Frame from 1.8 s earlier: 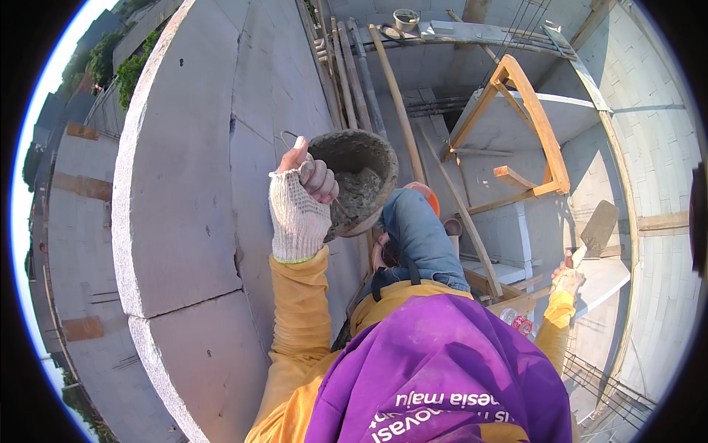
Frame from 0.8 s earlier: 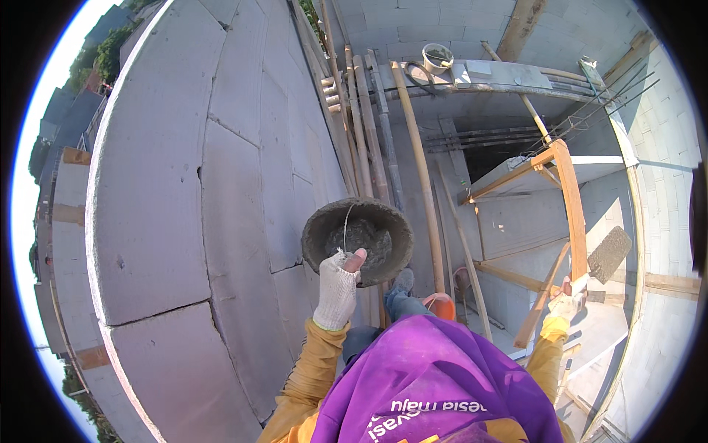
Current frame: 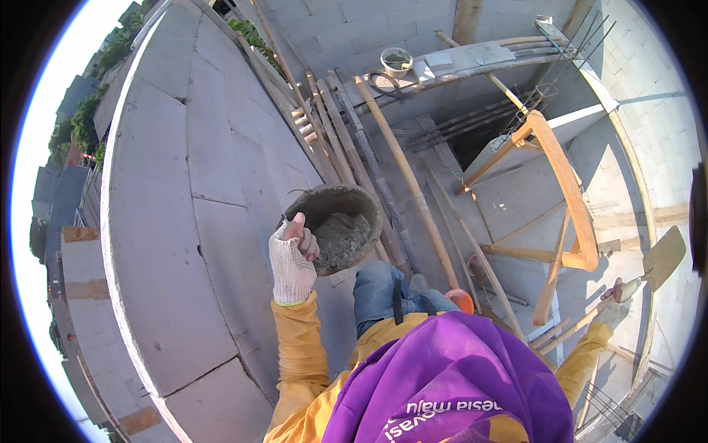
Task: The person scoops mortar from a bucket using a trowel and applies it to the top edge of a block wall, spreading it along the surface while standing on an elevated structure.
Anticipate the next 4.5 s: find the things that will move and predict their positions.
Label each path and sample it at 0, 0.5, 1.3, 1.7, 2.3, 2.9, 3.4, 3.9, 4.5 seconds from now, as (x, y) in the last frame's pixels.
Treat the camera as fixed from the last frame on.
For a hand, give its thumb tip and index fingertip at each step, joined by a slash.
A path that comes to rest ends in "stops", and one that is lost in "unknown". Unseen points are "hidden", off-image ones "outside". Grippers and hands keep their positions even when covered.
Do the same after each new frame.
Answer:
mortar-coated bucket with wire handle: (335, 228) (302, 164) (283, 62) (308, 39) (380, 75) (383, 95) (376, 106) (387, 99) (418, 60)
trowel with wooden handle: (655, 266) (621, 229) (530, 127) (339, 19) (425, 58) (384, 110) (410, 122) (410, 118) (443, 63)
left hand: (297, 212)/(290, 243) (280, 150)/(274, 172) (282, 56)/(273, 69) (319, 38)/(322, 46) (319, 48)/(322, 51) (272, 70)/(270, 74) (287, 57)/(288, 60) outside outside
right hand: (616, 284)/(615, 287) (585, 238)/(585, 245) (501, 137)/(502, 143) (335, 36)/(335, 41) (399, 75)/(402, 80) (403, 94)/(403, 103) (391, 114)/(393, 122) (400, 109)/(397, 115) (436, 62)/(435, 65)

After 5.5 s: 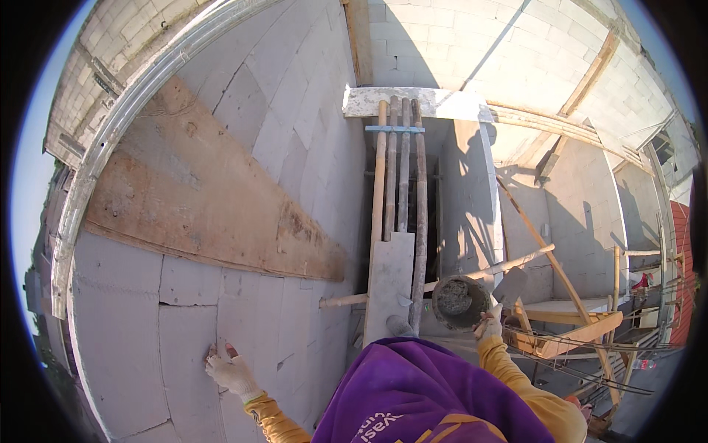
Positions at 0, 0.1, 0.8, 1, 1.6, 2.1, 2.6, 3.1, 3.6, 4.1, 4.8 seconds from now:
mortar-coated bucket with wire handle: (460, 301) (464, 286) (462, 281) (469, 279) (472, 211) (463, 108) (431, 30) outside outside outside outside
trowel with wooden handle: (507, 291) (511, 275) (520, 268) (522, 261) (503, 220) (494, 96) (455, 20) outside outside outside outside
left hand: (227, 349)/(214, 350) (227, 344)/(214, 346) (289, 295)/(283, 290) (291, 258)/(288, 254) (331, 140)/(326, 148) (353, 124)/(350, 130) (404, 51)/(397, 53) (409, 14)/(404, 21) outside outside outside
right hand: (483, 315)/(486, 317) (485, 297)/(489, 298) (501, 281)/(502, 286) (505, 278)/(506, 283) (504, 211)/(502, 215) (482, 106)/(484, 110) (449, 26)/(450, 29) outside outside outside outside

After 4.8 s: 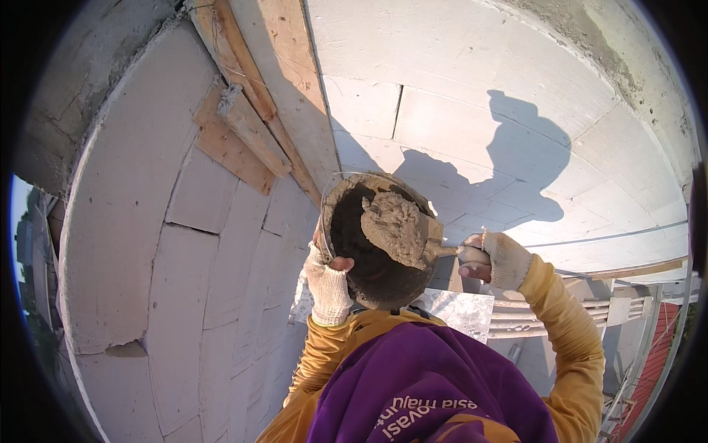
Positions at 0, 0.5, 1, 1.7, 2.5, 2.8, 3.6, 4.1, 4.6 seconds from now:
mortar-coated bucket with wire handle: (376, 241) (352, 249) (332, 246) (364, 237) (444, 236) (428, 241) (360, 221) (345, 226) (336, 218)
trowel with wooden handle: (414, 239) outside outside (430, 201) (461, 245) (410, 273) outside outside (410, 74)
left hand: (348, 258)/(334, 220) (325, 270)/(309, 231) (309, 261)/(298, 225) (325, 223)/(326, 201) (416, 242)/(425, 209) (400, 248)/(411, 210) (328, 234)/(319, 194) (314, 239)/(309, 206) (307, 233)/(299, 197)
right hand: (462, 273)/(467, 253) outside outside (451, 237)/(452, 230) (471, 284)/(468, 278) (429, 297)/(431, 298) (506, 14)/(514, 41) outside (486, 125)/(475, 98)

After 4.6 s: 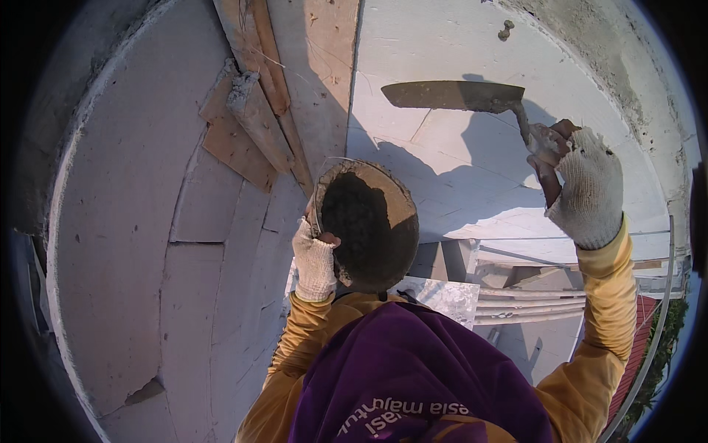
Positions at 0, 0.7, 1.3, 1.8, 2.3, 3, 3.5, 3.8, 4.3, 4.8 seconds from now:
mortar-coated bucket with wire handle: (364, 226) (408, 238) (432, 249) (384, 232) (386, 222) (369, 224) (354, 227) (359, 222) (374, 237) (422, 240)
trowel with wooden handle: (476, 100) (426, 238) (402, 271) (425, 219) outside outside outside (557, 8) (382, 192) (431, 194)
left hand: (333, 241)/(323, 203) (378, 246)/(380, 200) (407, 251)/(411, 205) (347, 244)/(333, 199) (348, 227)/(341, 190) (326, 226)/(326, 205) (320, 239)/(320, 235) (323, 233)/(318, 208) (342, 240)/(337, 200) (386, 247)/(384, 199)
right hand: (538, 164)/(535, 140) (451, 264)/(453, 262) (424, 294)/(427, 294) (464, 241)/(473, 257) (551, 21)/(557, 29) (589, 66)/(591, 56) (587, 69)/(598, 67) (568, 102)/(577, 95) (397, 221)/(406, 215) (454, 229)/(457, 223)

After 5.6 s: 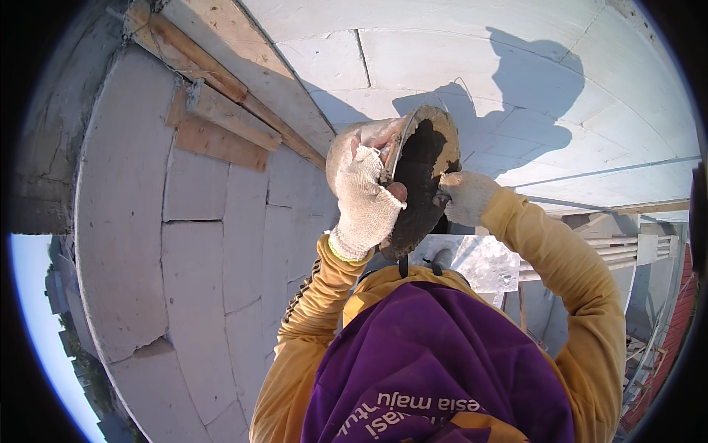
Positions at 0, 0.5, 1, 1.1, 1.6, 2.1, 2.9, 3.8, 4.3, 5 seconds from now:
mortar-coated bucket with wire handle: (400, 177) (335, 168) (335, 173) (335, 166) (343, 155) (338, 159) (325, 164) (319, 170) (331, 157) (361, 138)
trowel with wooden handle: (439, 199) (346, 196) (343, 144) (331, 86) hidden outside outside outside (350, 116) (390, 128)
left hand: (393, 192)/(397, 134) (316, 197)/(292, 149) (294, 186)/(281, 161) (300, 183)/(279, 154) (297, 171)/(285, 139) (299, 176)/(288, 140) (292, 182)/(280, 145) (293, 186)/(282, 149) (304, 184)/(289, 144) (341, 167)/(318, 114)
right hand: (446, 203)/(446, 194) (359, 213)/(381, 220) (390, 146)/(409, 161) (393, 77)/(409, 107) outside outside outside outside (422, 139)/(405, 117) (415, 169)/(417, 159)

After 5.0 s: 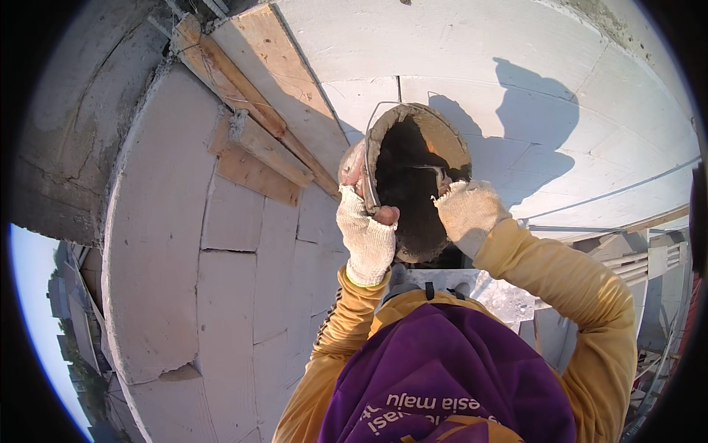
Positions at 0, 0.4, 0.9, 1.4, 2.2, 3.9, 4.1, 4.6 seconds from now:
mortar-coated bucket with wire handle: (409, 181) (434, 177) (416, 194) (387, 200) (386, 201) (458, 180) (469, 180) (496, 198)
trowel with wooden handle: (426, 171) (462, 196) (408, 226) (397, 171) outside (450, 180) (477, 175) (515, 152)
left hand: (390, 207)/(370, 157) (438, 212)/(440, 158) (411, 233)/(392, 172) (349, 216)/(339, 193) (355, 217)/(339, 181) (428, 197)/(414, 152) (436, 193)/(425, 146) (454, 196)/(464, 151)
right hand: (449, 208)/(450, 199) (472, 208)/(473, 194) (421, 245)/(432, 261) (452, 175)/(447, 201) (423, 5)/(431, 0) (522, 193)/(511, 181) (507, 214)/(509, 201) (550, 189)/(548, 162)

